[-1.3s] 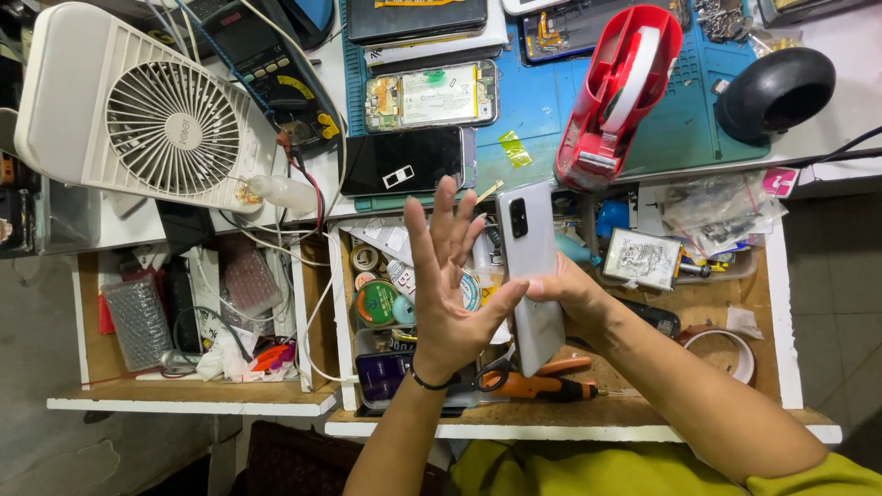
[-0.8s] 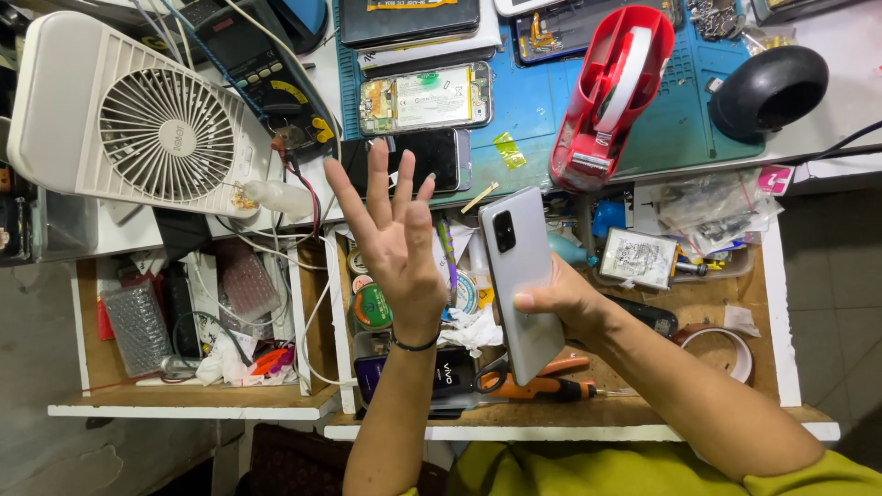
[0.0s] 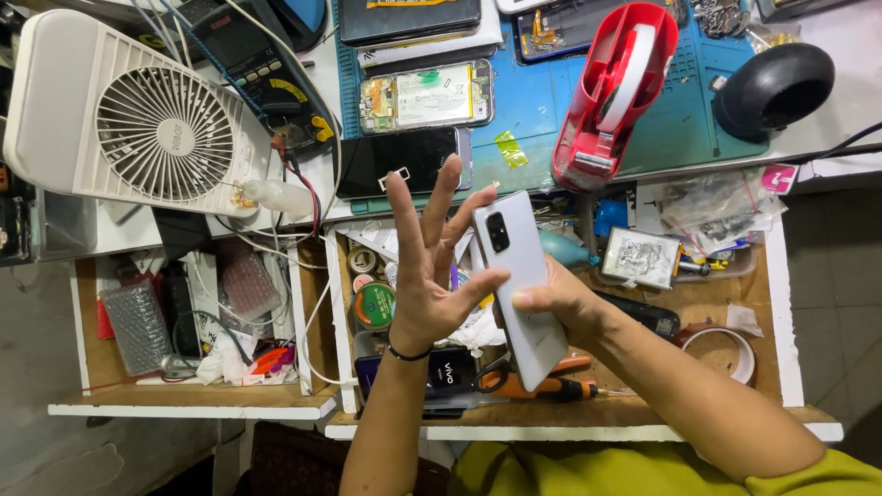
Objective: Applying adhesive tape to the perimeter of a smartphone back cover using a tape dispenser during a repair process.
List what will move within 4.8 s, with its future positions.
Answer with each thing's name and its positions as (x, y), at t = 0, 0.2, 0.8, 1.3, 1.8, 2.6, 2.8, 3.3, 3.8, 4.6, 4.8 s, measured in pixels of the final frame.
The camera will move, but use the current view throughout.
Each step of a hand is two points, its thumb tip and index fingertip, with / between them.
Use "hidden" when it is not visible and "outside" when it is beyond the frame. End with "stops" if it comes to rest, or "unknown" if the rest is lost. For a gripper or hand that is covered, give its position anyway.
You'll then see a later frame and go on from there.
silver Samsung smartphone: (521, 289) (517, 292) (510, 284) (527, 254) (532, 249) stops
left hand: (500, 273)/(392, 181) (476, 233)/(364, 172) (474, 253)/(365, 203) (416, 246)/(338, 198) (469, 284)/(382, 222) (477, 269)/(492, 257) (481, 269)/(487, 261) (488, 276)/(483, 275) (495, 275)/(492, 274) stops
right hand: (514, 301)/(485, 267) (506, 304)/(482, 263) (497, 301)/(479, 263) (498, 264)/(511, 243) (490, 268)/(506, 235) (490, 278)/(509, 248) (491, 275)/(510, 248) (508, 244)/(513, 228) (517, 245)/(513, 237) stops

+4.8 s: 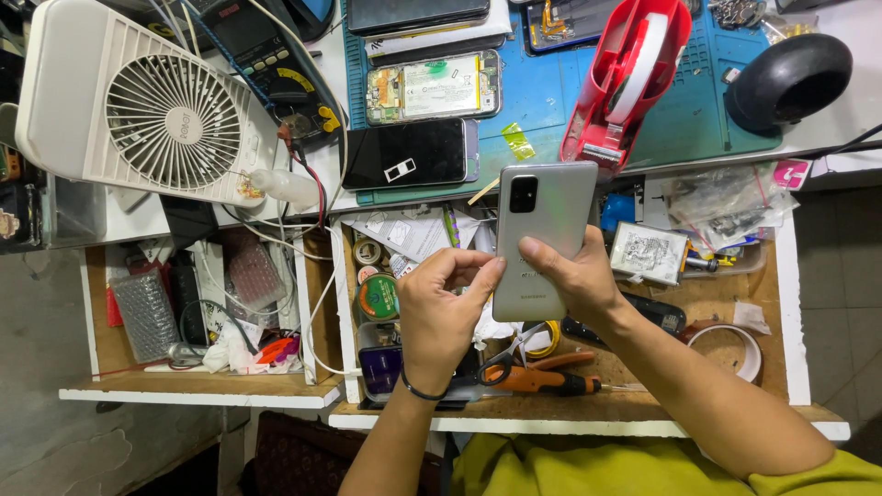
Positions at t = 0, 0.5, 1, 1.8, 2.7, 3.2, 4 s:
silver Samsung smartphone: (542, 242) (545, 243) (546, 251) (571, 251) (571, 248) (557, 260) (539, 236)
left hand: (503, 263)/(494, 261) (512, 259)/(503, 238) (515, 255)/(504, 245) (512, 295)/(498, 291) (512, 287)/(480, 265) (520, 317)/(471, 331) (564, 351)/(537, 308)
right hand: (518, 236)/(519, 228) (531, 232)/(523, 217) (520, 250)/(518, 238) (545, 257)/(551, 230) (540, 249)/(545, 227) (543, 262)/(534, 243) (536, 262)/(475, 238)

